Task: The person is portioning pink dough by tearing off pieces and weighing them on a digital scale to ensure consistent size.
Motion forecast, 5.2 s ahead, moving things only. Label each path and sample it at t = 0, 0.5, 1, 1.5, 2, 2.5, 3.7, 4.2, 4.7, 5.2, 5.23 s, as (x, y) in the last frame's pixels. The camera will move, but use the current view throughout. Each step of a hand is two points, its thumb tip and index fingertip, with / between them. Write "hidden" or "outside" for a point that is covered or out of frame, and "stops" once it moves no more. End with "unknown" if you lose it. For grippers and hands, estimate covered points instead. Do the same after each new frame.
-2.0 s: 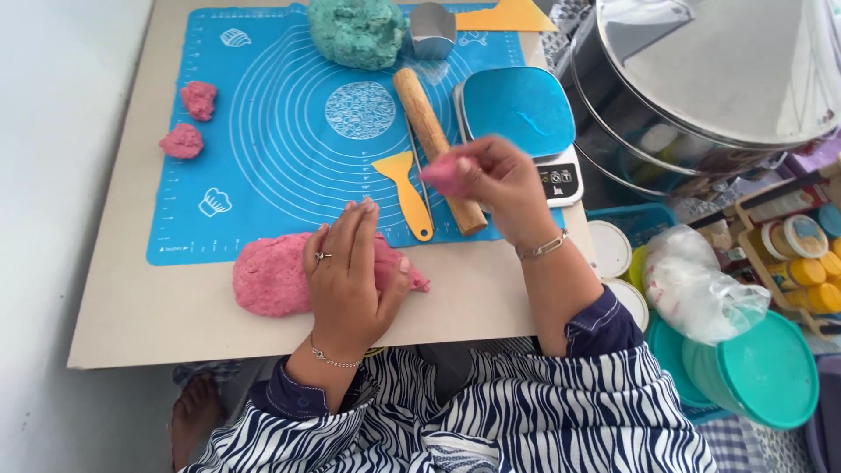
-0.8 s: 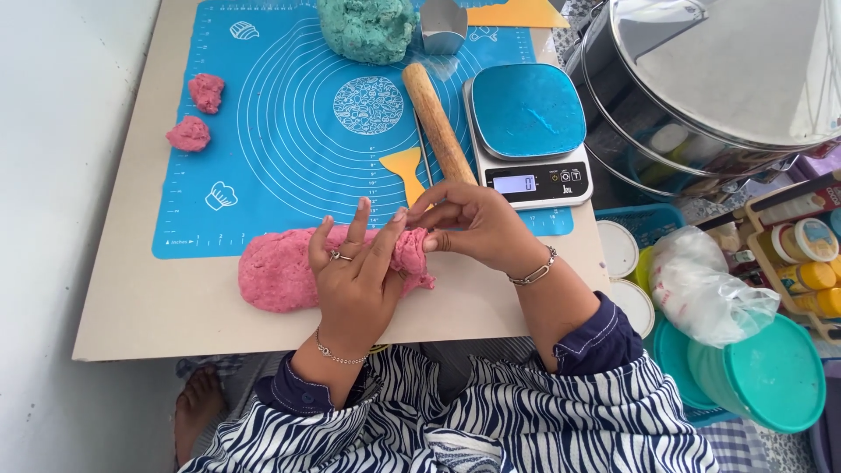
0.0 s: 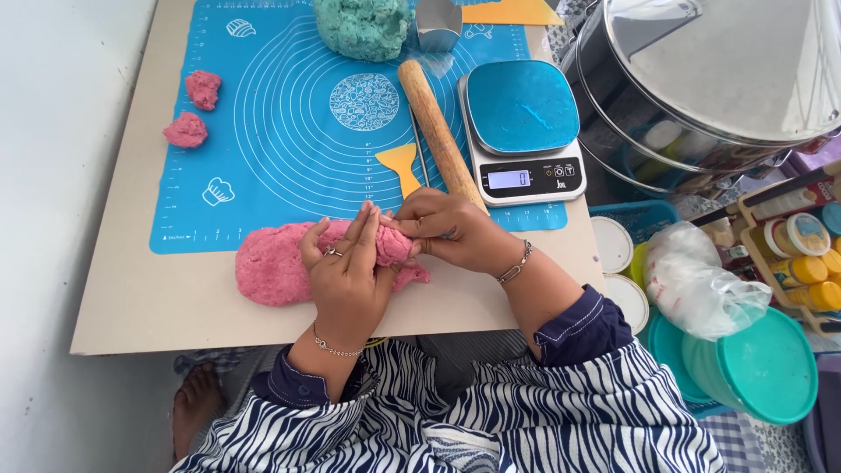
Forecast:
pink dough piece: (392, 244) (375, 237) (82, 207) (185, 165) (185, 171) (178, 172) stops
left hand: (401, 245)/(376, 211) (424, 267)/(364, 210) (111, 188)/(77, 196) (180, 161)/(169, 153) (154, 152)/(152, 152) (187, 179)/(167, 161) (392, 262)/(388, 226) (403, 238)/(388, 229) (395, 229)/(385, 237) (371, 231)/(372, 201) (372, 231)/(372, 202)
right hand: (399, 253)/(384, 231) (452, 172)/(447, 117) (457, 159)/(436, 150) (453, 158)/(442, 158) (458, 155)/(450, 158) (456, 158)/(452, 163) (374, 310)/(393, 232) (400, 281)/(397, 244) (417, 285)/(408, 265) (387, 273)/(380, 243) (390, 273)/(382, 244)

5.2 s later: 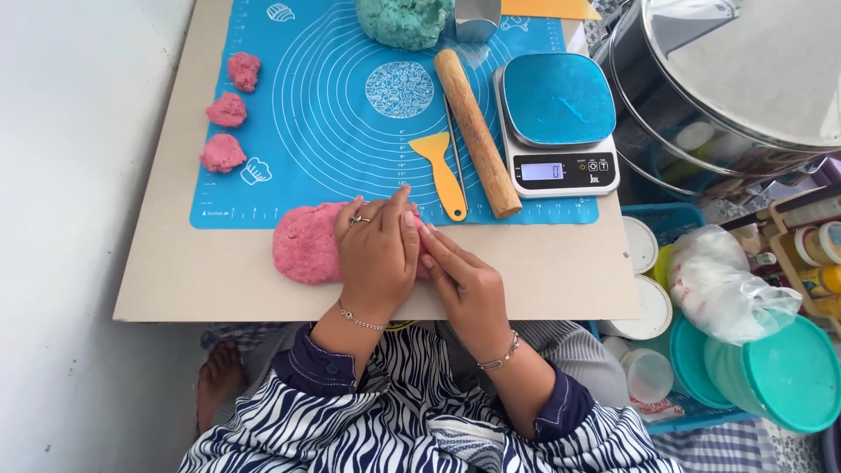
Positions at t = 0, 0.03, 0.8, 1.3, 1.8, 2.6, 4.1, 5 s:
left hand: (409, 216)/(411, 187) (410, 216)/(411, 188) (427, 222)/(421, 212) (427, 216)/(420, 219) stops
right hand: (423, 258)/(417, 228) (426, 258)/(419, 230) (435, 270)/(426, 242) (457, 290)/(439, 273) (416, 276)/(422, 237) (431, 275)/(425, 247) (430, 285)/(427, 253) (500, 302)/(475, 293)

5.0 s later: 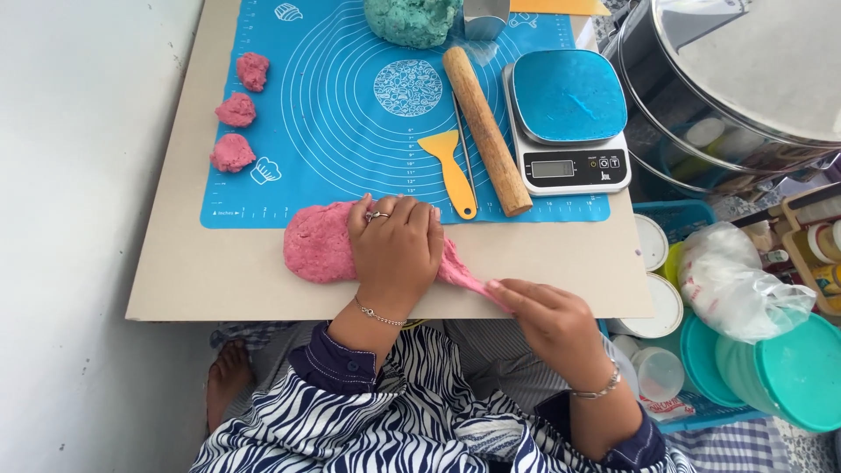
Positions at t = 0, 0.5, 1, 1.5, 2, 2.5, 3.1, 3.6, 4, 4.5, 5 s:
pink dough piece: (499, 293) (595, 259) (605, 222) (580, 101) stops
left hand: (435, 214)/(428, 215) (437, 214)/(428, 215) (437, 216)/(430, 207) (439, 224)/(442, 205) (459, 225)/(458, 219) (459, 227)/(452, 234) (403, 224)/(418, 204) (436, 222)/(433, 204) (438, 218)/(432, 207) stops
right hand: (513, 298)/(488, 290) (593, 277)/(608, 240) (599, 227)/(615, 204) (585, 93)/(596, 95) (701, 107)/(667, 122) (673, 106)/(649, 119) (452, 280)/(463, 238) (446, 273)/(441, 247) (444, 271)/(439, 246) (451, 271)/(436, 253) (476, 286)/(454, 280)

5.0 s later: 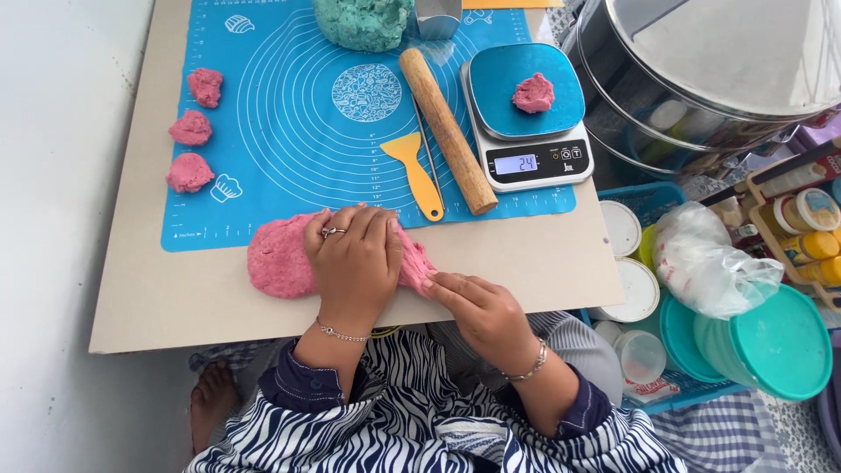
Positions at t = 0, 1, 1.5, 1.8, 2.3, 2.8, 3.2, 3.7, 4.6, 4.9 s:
small pink dough scrap: hidden (524, 260) (490, 239) (559, 143) (541, 82) hidden hidden hidden hidden hidden
left hand: (396, 223)/(394, 218) (392, 222)/(389, 215) (390, 226)/(386, 208) (391, 227)/(387, 211) (389, 230)/(387, 210) (388, 236)/(392, 234) (436, 262)/(436, 251) (373, 244)/(380, 225) (396, 233)/(403, 213) (399, 233)/(402, 214)
right hand: (443, 290)/(421, 286) (509, 268)/(512, 248) (500, 252)/(480, 231) (552, 145)/(558, 132) (578, 80)/(580, 61) (617, 94)/(604, 116) (602, 96)/(597, 110) (514, 171)/(510, 173) (412, 281)/(419, 243) (412, 279)/(414, 240)

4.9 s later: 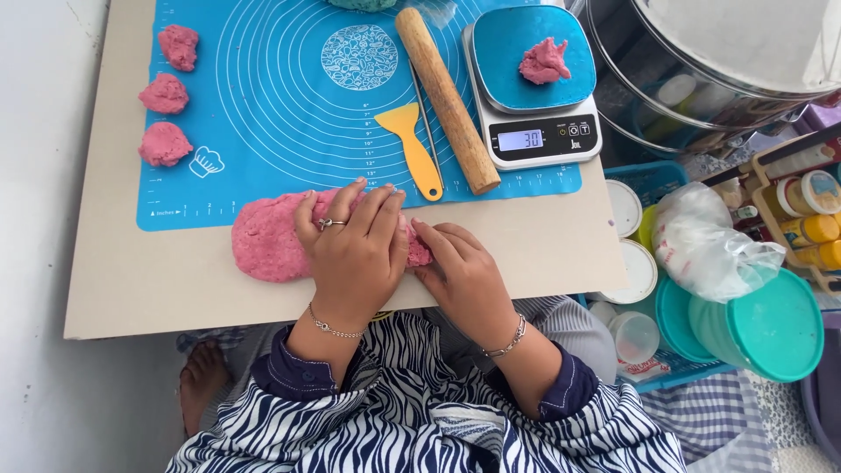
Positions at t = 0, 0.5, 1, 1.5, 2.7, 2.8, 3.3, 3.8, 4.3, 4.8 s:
small pink dough scrap: hidden hidden (527, 227) (612, 146) hidden hidden hidden hidden hidden hidden
tiny pink dough pinch: hidden hidden hidden hidden hidden hidden hidden hidden (420, 260) (473, 292)
left hand: (398, 217)/(401, 196) (400, 218)/(403, 198) (399, 220)/(402, 199) (406, 226)/(407, 200) (426, 221)/(427, 214) (425, 220)/(426, 213) (423, 221)/(426, 215) (366, 217)/(374, 196) (381, 217)/(378, 192) (382, 217)/(378, 193)
right hand: (411, 264)/(413, 223) (432, 258)/(429, 246) (528, 221)/(530, 216) (614, 145)/(622, 134) (639, 74)/(627, 89) (637, 75)/(624, 90) (626, 74)/(612, 85) (419, 276)/(426, 226) (419, 263)/(409, 259) (467, 295)/(463, 287)

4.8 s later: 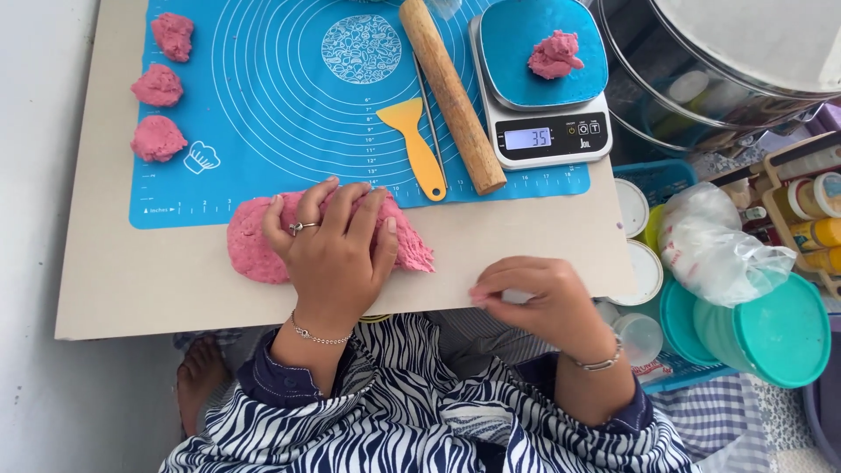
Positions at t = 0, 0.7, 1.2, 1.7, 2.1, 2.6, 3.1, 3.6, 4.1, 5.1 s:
tiny pink dough pinch: (478, 297) (578, 45) hidden hidden hidden hidden hidden hidden hidden hidden
tiny pink dough pinch: hidden hidden hidden hidden hidden hidden hidden (429, 263) (447, 260) (569, 42)
right hand: (473, 300)/(468, 292) (584, 42)/(581, 36) (571, 93)/(571, 33) (678, 69)/(681, 66) (667, 69)/(655, 88) (578, 141)/(565, 160) (404, 263)/(401, 241) (433, 267)/(421, 257) (454, 265)/(446, 256) (591, 36)/(579, 33)

